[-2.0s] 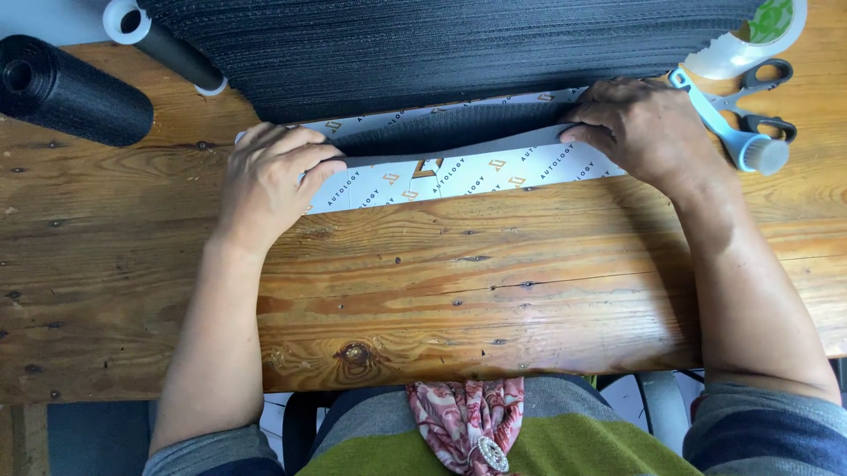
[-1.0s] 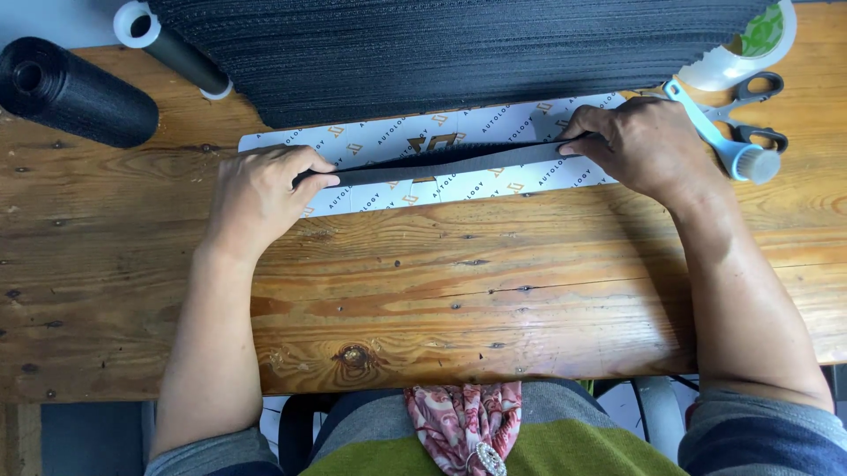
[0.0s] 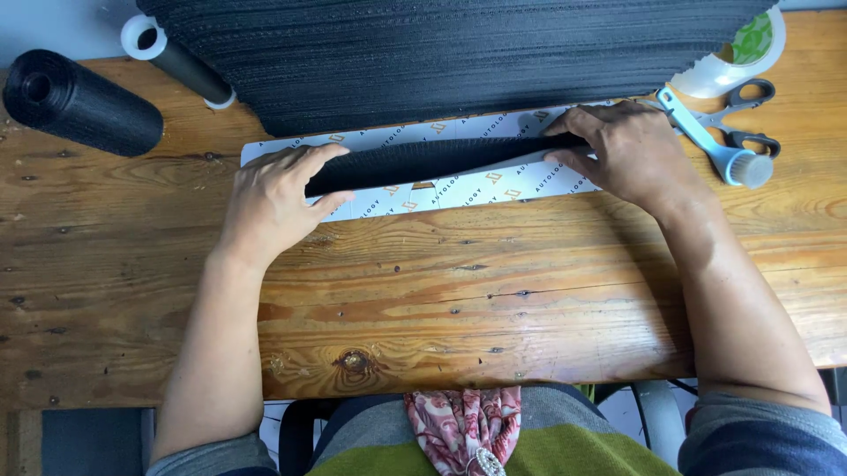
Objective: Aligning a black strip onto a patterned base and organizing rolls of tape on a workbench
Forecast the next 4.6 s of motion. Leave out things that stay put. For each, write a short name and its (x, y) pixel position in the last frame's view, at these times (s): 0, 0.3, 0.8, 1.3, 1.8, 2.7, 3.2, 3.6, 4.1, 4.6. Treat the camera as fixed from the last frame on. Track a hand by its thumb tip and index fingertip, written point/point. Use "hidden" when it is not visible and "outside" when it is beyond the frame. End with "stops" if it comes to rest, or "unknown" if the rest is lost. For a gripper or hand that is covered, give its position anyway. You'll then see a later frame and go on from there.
left hand: (344, 189)/(344, 148) (323, 201)/(315, 142) (330, 231)/(310, 125) (305, 190)/(287, 154) (286, 202)/(268, 164) (292, 202)/(271, 156) (294, 191)/(274, 176) (294, 203)/(288, 151) (286, 236)/(278, 134) (283, 238)/(276, 129)
right hand: (553, 153)/(556, 133) (570, 177)/(570, 110) (561, 184)/(566, 104) (598, 169)/(615, 112) (605, 178)/(615, 141) (600, 171)/(616, 127) (595, 158)/(616, 120) (594, 156)/(613, 117) (583, 206)/(575, 94) (612, 209)/(595, 94)

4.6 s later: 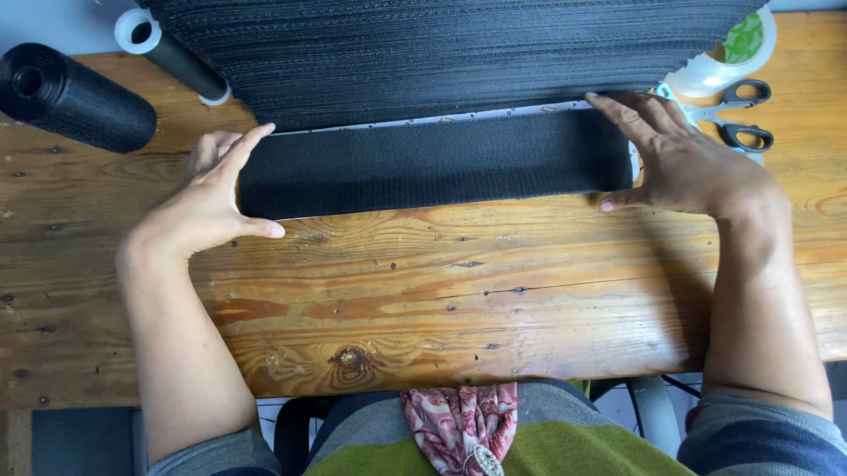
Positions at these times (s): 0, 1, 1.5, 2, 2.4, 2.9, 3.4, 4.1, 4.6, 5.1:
left hand: (279, 236)/(272, 126) (260, 181)/(251, 168) (265, 196)/(256, 172) (266, 221)/(270, 138) (275, 235)/(271, 136) (265, 205)/(253, 150) (268, 193)/(254, 175) (281, 235)/(276, 132) (279, 238)/(275, 137) (264, 183)/(259, 176)
right hand: (608, 207)/(591, 93) (614, 152)/(609, 139) (622, 149)/(619, 135) (618, 163)/(610, 116) (617, 183)/(602, 109) (621, 162)/(621, 122) (620, 149)/(621, 132) (605, 197)/(601, 99) (602, 203)/(594, 104) (610, 158)/(608, 147)

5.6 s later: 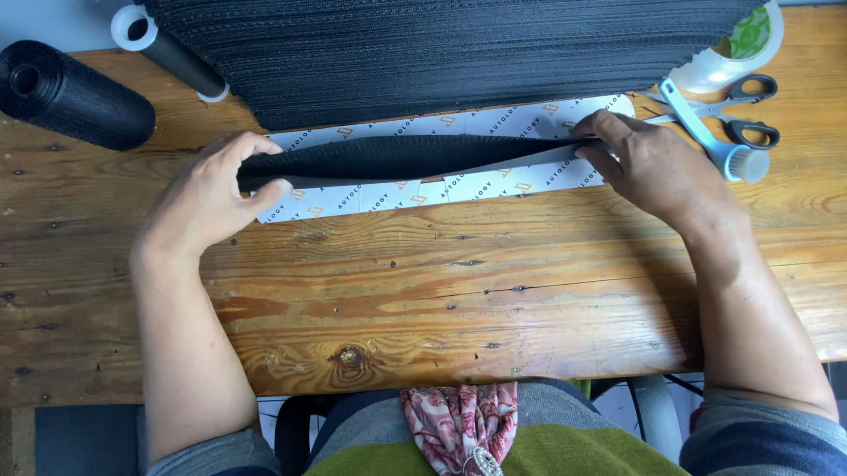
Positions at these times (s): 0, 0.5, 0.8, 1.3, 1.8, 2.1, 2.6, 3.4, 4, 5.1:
black textured strip: (431, 157) (434, 161) (436, 160) (437, 160) (433, 154) (436, 155) (432, 155) (436, 155) (434, 146) (448, 154)
left hand: (279, 188)/(276, 151) (298, 192)/(284, 168) (304, 197)/(291, 164) (302, 205)/(299, 142) (292, 178)/(280, 167) (292, 199)/(285, 139) (294, 231)/(280, 124) (297, 231)/(276, 116) (281, 196)/(276, 131) (293, 179)/(278, 164)
right hand: (586, 154)/(582, 133) (572, 162)/(567, 124) (579, 168)/(571, 125) (586, 170)/(579, 115) (584, 149)/(600, 129) (584, 173)/(594, 109) (566, 200)/(578, 86) (574, 195)/(584, 88) (594, 175)/(604, 85) (611, 146)/(615, 129)

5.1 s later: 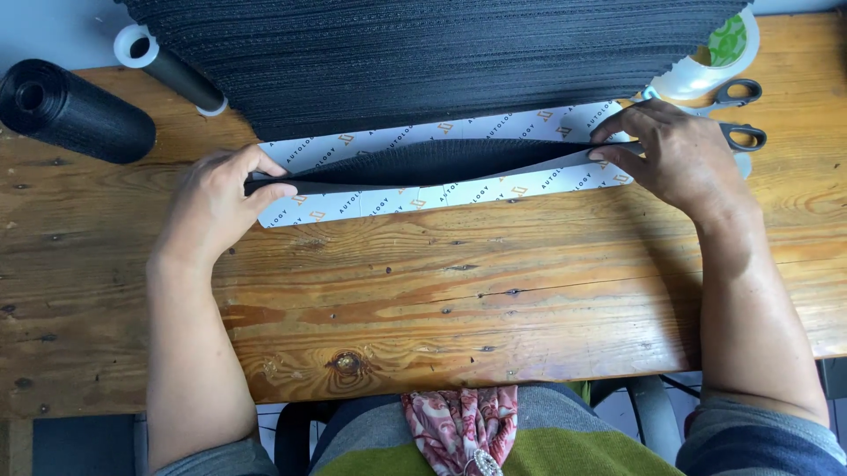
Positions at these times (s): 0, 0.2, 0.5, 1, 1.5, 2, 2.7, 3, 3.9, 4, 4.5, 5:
left hand: (290, 190)/(275, 176) (293, 207)/(275, 165) (293, 223)/(283, 147) (301, 239)/(275, 129) (305, 235)/(281, 142) (311, 231)/(280, 144) (301, 229)/(276, 133) (299, 219)/(290, 179) (295, 181)/(291, 151) (297, 184)/(295, 150) (312, 205)/(312, 151) (318, 202)/(316, 141)
right hand: (597, 153)/(601, 137) (596, 161)/(601, 129) (589, 188)/(590, 112) (585, 202)/(587, 100) (578, 206)/(581, 107) (577, 207)/(581, 117) (595, 195)/(591, 114) (598, 179)/(590, 145) (612, 149)/(607, 119) (593, 165)/(588, 115) (595, 150)/(592, 113) (593, 150)/(596, 116)

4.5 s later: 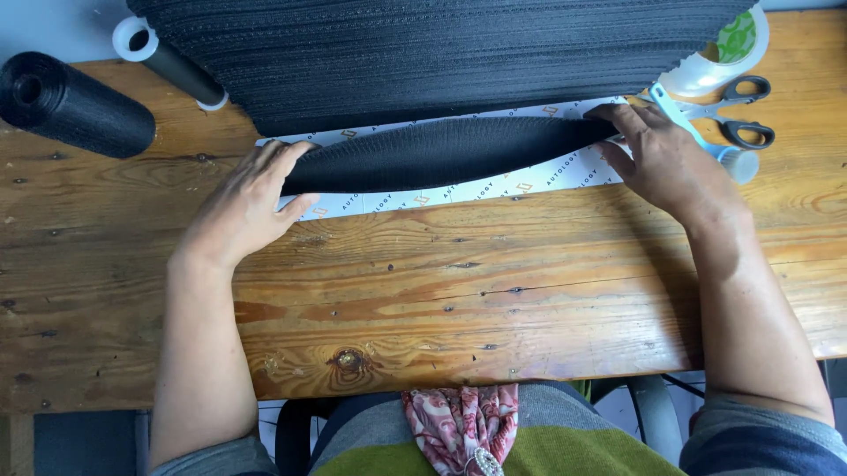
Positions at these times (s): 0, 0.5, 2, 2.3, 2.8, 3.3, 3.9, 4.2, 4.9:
left hand: (313, 201)/(314, 146) (319, 198)/(317, 136) (321, 182)/(304, 158) (311, 202)/(303, 143) (316, 236)/(301, 132) (302, 232)/(293, 146) (286, 191)/(272, 170) (285, 183)/(271, 171) (295, 232)/(287, 149)
right hand: (600, 147)/(598, 109) (599, 147)/(601, 112) (594, 145)/(603, 109) (592, 159)/(600, 110) (593, 177)/(593, 102) (608, 181)/(605, 136) (600, 158)/(608, 133) (600, 152)/(610, 139) (598, 181)/(583, 148)

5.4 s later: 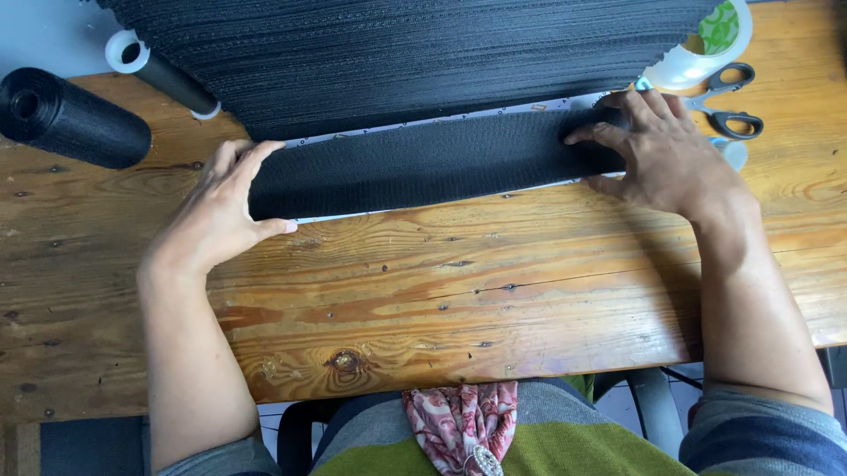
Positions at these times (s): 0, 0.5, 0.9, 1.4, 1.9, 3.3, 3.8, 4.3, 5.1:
left hand: (289, 229)/(283, 146) (280, 221)/(274, 144) (288, 226)/(281, 148) (276, 212)/(276, 150) (286, 189)/(275, 183) (281, 180)/(276, 173) (287, 173)/(288, 173) (312, 178)/(298, 176) (329, 186)/(326, 178)
right hand: (587, 184)/(571, 139) (595, 182)/(589, 115) (589, 179)/(579, 106) (595, 172)/(589, 109) (598, 151)/(599, 127) (602, 135)/(596, 127) (589, 139)/(583, 132) (569, 147)/(563, 132) (554, 151)/(548, 141)

